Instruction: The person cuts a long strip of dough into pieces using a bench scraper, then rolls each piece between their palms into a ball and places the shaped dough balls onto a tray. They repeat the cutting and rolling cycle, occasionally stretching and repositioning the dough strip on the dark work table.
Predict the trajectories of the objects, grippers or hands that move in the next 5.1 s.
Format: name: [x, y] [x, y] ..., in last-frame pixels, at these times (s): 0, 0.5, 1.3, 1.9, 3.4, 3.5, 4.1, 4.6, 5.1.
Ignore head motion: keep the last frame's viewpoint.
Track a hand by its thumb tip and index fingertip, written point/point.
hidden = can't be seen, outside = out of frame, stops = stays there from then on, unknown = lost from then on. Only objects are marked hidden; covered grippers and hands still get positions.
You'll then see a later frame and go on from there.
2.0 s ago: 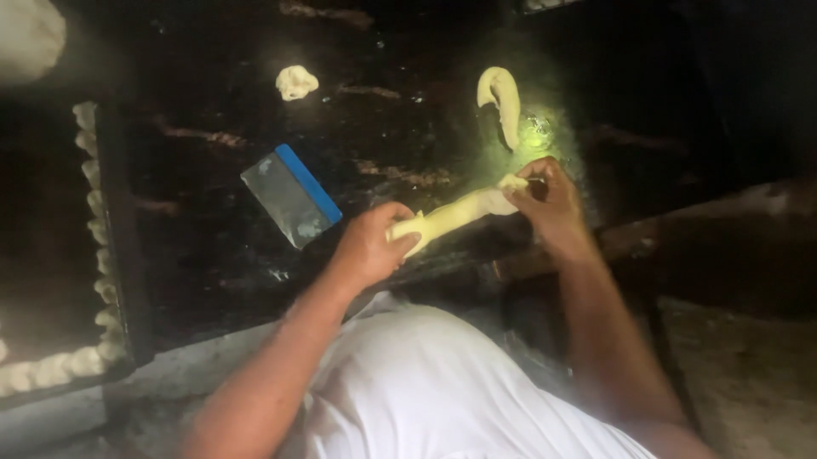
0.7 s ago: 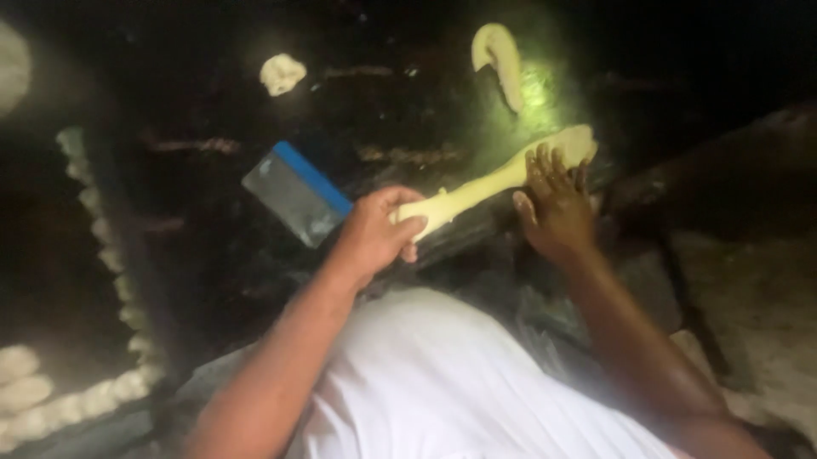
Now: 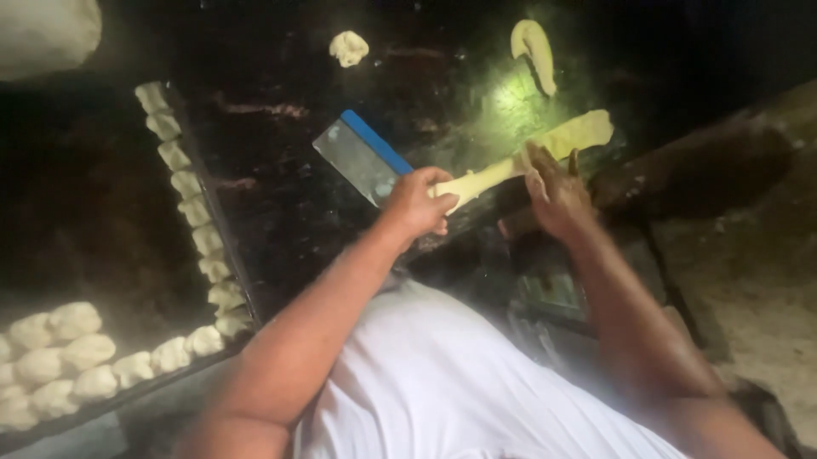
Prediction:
bench scraper with blue handle: [361, 157] [361, 157] [361, 157] [361, 157] [401, 141] [433, 162] [515, 159] [572, 139] [694, 102]
long dough strip: [518, 163] [518, 159] [502, 158] [496, 167] [485, 166] [485, 166] [485, 166] hidden hidden
left hand: [455, 198]/[452, 184] [453, 200]/[434, 179] [410, 202]/[402, 192] [369, 234]/[363, 229] [346, 260]/[333, 239] [347, 258]/[337, 237] [366, 236]/[357, 220] [336, 249]/[328, 241] [318, 258]/[309, 253]
right hand: [523, 178]/[520, 154] [491, 198]/[485, 173] [419, 239]/[417, 198] [394, 255]/[386, 216] [407, 132]/[410, 100] [435, 150]/[450, 118] [511, 139]/[522, 128] [580, 126]/[590, 123] [693, 89]/[698, 86]

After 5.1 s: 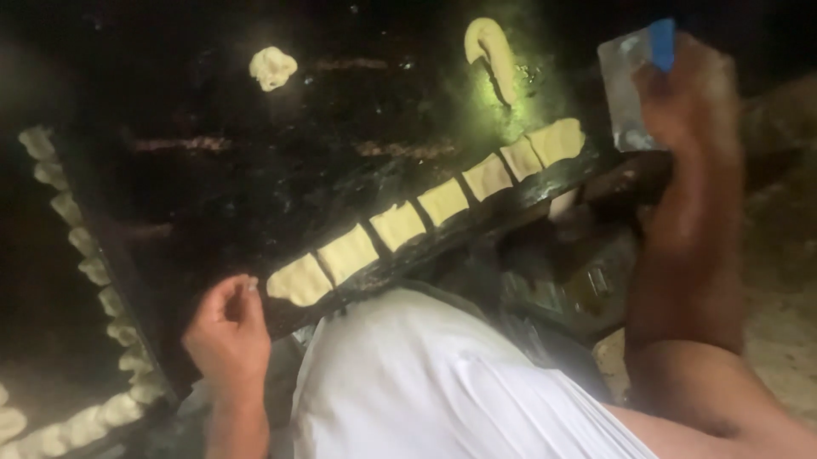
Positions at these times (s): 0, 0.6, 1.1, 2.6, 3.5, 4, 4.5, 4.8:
bench scraper with blue handle: [638, 87] [401, 202] [321, 174] [249, 185] stops
cut dough piece: [299, 280] [299, 280] [299, 280] [224, 287] [317, 253] [356, 265] [364, 272] [384, 274]
left hand: [250, 283]/[243, 278] [243, 297]/[229, 279] [227, 311]/[208, 287] [229, 296]/[219, 272] [322, 264]/[317, 245] [375, 280]/[361, 245] [354, 270]/[368, 255] [365, 270]/[359, 263]
right hand: [638, 72]/[644, 69] [393, 193]/[408, 153] [306, 165]/[318, 122] [266, 210]/[264, 201] [611, 121]/[614, 111] [369, 248]/[366, 229] [387, 294]/[371, 267] [397, 257]/[392, 248]

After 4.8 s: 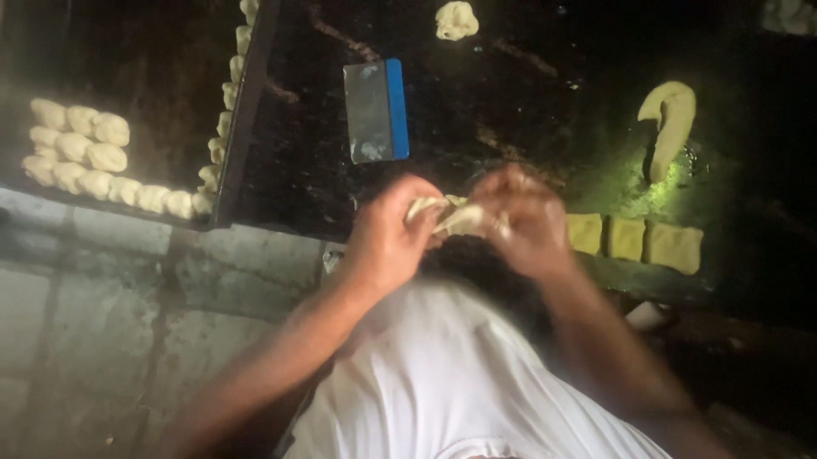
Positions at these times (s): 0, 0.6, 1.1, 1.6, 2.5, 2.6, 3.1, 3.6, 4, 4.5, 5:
cut dough piece: [449, 215] [434, 214] [343, 183] [316, 163] [311, 179] [315, 181] [310, 180] [122, 167] [167, 168] [173, 164] [215, 155]
cut dough piece: [420, 187] [420, 187] [420, 187] [420, 187] [420, 187] [420, 187] [420, 187] [420, 187] [420, 187] [420, 187] [430, 173]
left hand: [436, 201]/[433, 195] [419, 234]/[408, 240] [333, 206]/[319, 200] [306, 165]/[322, 146] [249, 161]/[236, 122] [221, 158]/[210, 120] [57, 159]/[41, 133] [83, 142]/[71, 124] [148, 162]/[159, 154] [153, 152]/[168, 148] [291, 145]/[287, 112]
right hand: [466, 214]/[466, 204] [471, 182]/[482, 172] [371, 168]/[372, 142] [337, 191]/[331, 169] [318, 172]/[308, 167] [325, 166]/[317, 164] [296, 182]/[301, 165] [181, 182]/[160, 142] [265, 153]/[261, 136] [395, 135]/[390, 124] [439, 178]/[440, 168]

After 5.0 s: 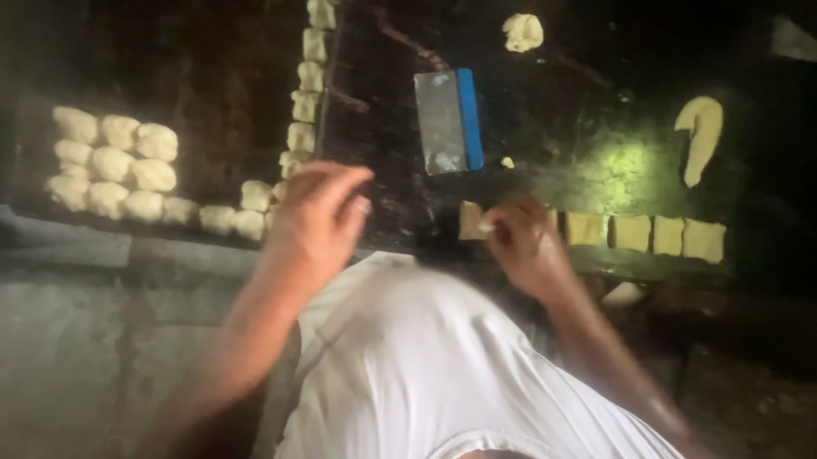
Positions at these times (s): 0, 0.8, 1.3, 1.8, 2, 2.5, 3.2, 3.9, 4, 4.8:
cut dough piece: [477, 222] [411, 209] [380, 144] [383, 151] [419, 176] [435, 189] [463, 201] [438, 208] [442, 196] [439, 218]
small lump of scrap dough: [522, 32] [529, 28] [454, 96] [374, 170] stops
left hand: [363, 205]/[363, 173] [415, 220]/[411, 210] [385, 157]/[374, 137] [384, 168]/[377, 151] [413, 199]/[422, 181] [433, 199]/[450, 180] [455, 222]/[440, 226] [432, 225]/[417, 179] [443, 226]/[424, 182] [437, 228]/[440, 216]
right hand: [491, 230]/[493, 220] [531, 37]/[544, 19] [405, 201]/[397, 187] [429, 256]/[414, 245] [441, 184]/[439, 172] [455, 212]/[454, 193] [483, 206]/[479, 187] [456, 211]/[448, 182] [452, 199]/[453, 187] [455, 210]/[450, 182]

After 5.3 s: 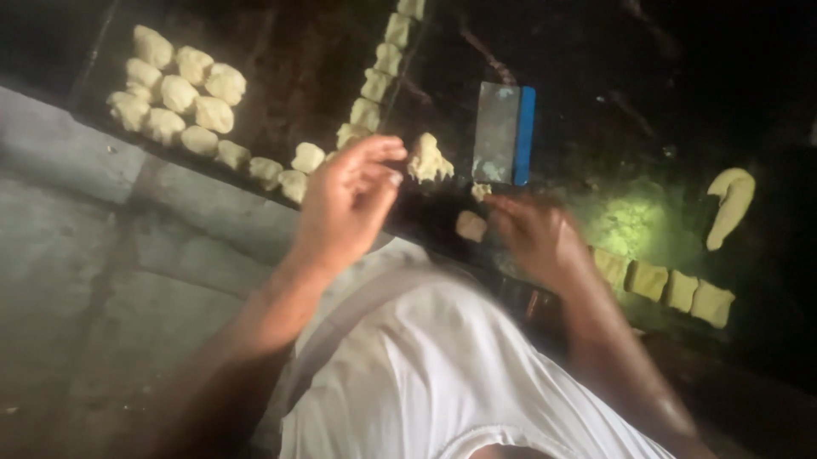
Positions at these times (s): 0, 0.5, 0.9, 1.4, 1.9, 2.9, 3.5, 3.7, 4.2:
cut dough piece: [471, 226] [387, 188] [324, 132] [353, 146] [342, 140] stops
cut dough piece: [579, 258] [579, 258] [579, 258] [579, 258] [579, 258] [444, 184] [466, 212] [460, 209] [499, 223]
left hand: [395, 181]/[396, 142] [248, 128]/[236, 89] [310, 118]/[313, 100] [344, 126]/[348, 123] [352, 112]/[353, 110] [447, 183]/[454, 172] [464, 205]/[469, 201] [467, 193]/[480, 193] [501, 234]/[483, 227]
right hand: [507, 213]/[493, 203] [387, 208]/[386, 161] [379, 154]/[376, 127] [522, 216]/[518, 209] [623, 232]/[618, 227] [489, 197]/[497, 197] [486, 199]/[491, 194] [461, 234]/[479, 208] [525, 229]/[521, 209]

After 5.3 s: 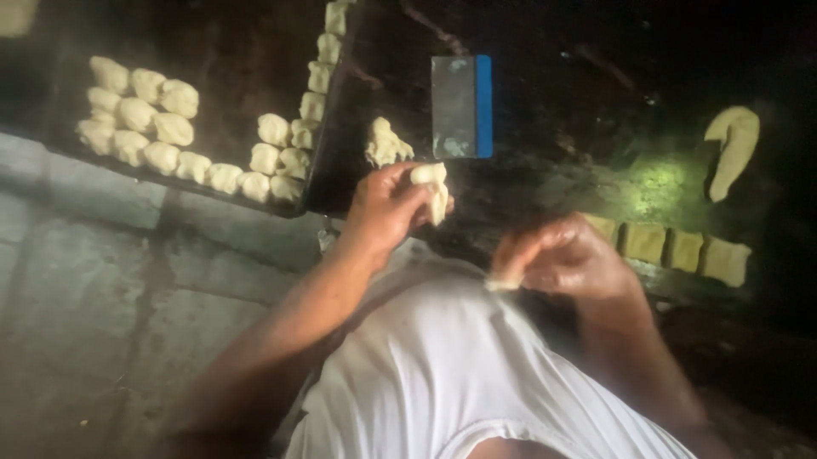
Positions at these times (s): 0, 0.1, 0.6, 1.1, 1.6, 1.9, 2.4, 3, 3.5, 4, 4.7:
cut dough piece: [431, 189] [428, 186] [429, 180] [405, 195] [330, 164] [256, 88] [300, 98] stops
cut dough piece: [600, 231] [600, 231] [600, 231] [600, 231] [600, 231] [600, 231] [600, 231] [600, 231] [600, 231] [444, 215] [412, 95]
left hand: [432, 188]/[440, 172] [426, 186]/[434, 169] [416, 184]/[430, 170] [317, 166]/[315, 110] [142, 120]/[127, 85] [176, 101]/[163, 70] [274, 85]/[285, 75] [292, 84]/[278, 48] [333, 86]/[328, 56] [455, 226]/[459, 204] [387, 106]/[376, 77]
right hand: [531, 277]/[508, 264] [523, 246]/[501, 217] [439, 211]/[439, 204] [407, 191]/[403, 182] [315, 167]/[314, 143] [250, 104]/[236, 79] [420, 158]/[414, 142] [520, 192]/[519, 181] [658, 198]/[657, 189] [474, 208]/[477, 189] [403, 155]/[400, 134]

